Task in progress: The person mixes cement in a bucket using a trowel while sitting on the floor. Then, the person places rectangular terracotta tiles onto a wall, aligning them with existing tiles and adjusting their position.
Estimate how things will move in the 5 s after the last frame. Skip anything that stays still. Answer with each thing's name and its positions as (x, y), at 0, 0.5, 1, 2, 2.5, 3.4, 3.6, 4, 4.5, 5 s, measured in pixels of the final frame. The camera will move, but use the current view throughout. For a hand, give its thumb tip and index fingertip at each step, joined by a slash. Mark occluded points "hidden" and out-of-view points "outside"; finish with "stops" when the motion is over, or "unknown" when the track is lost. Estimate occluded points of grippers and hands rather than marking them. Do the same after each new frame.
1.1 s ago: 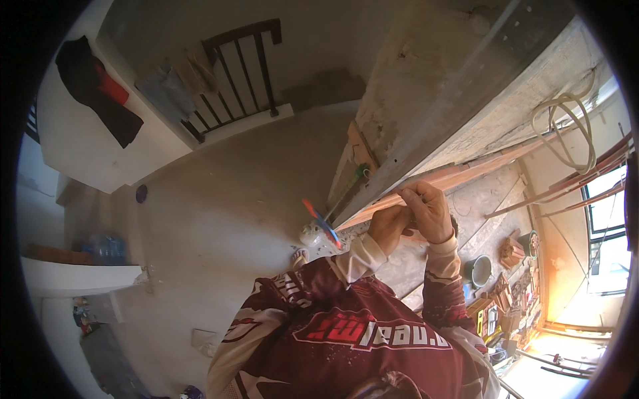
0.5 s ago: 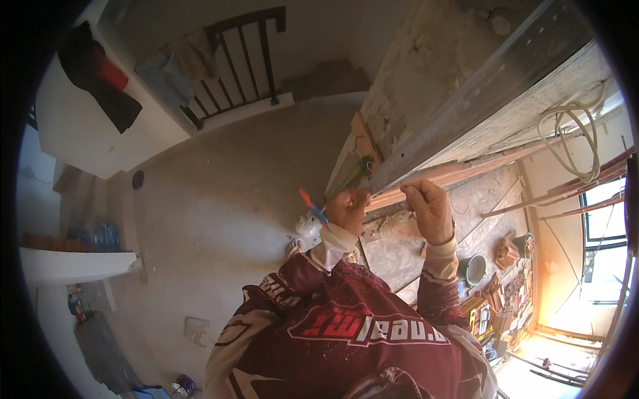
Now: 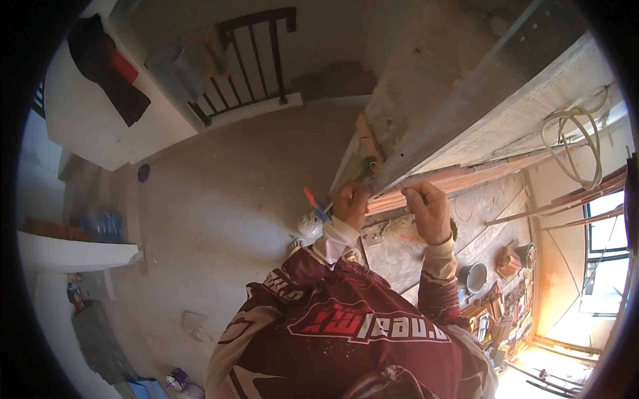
blue and orange string winder stick: (316, 204) (359, 228) hidden hidden hidden (397, 233) (405, 233) (411, 232) (414, 236) hidden
thin guide string: (397, 191) (385, 191) (365, 199) (386, 188) (376, 180) (373, 177) (378, 176) (380, 177) (383, 179) (387, 179)
left hand: (365, 190)/(368, 194) (358, 189)/(360, 192) (347, 188)/(347, 191) (346, 176)/(340, 173) (341, 153)/(349, 150) (343, 163)/(342, 143) (349, 163)/(352, 143) (358, 173)/(365, 153) (379, 183)/(377, 157) (389, 184)/(384, 163)
right hand: (410, 191)/(405, 194) (401, 201)/(395, 200) (377, 208)/(370, 209) (382, 197)/(389, 183) (374, 190)/(383, 183) stops

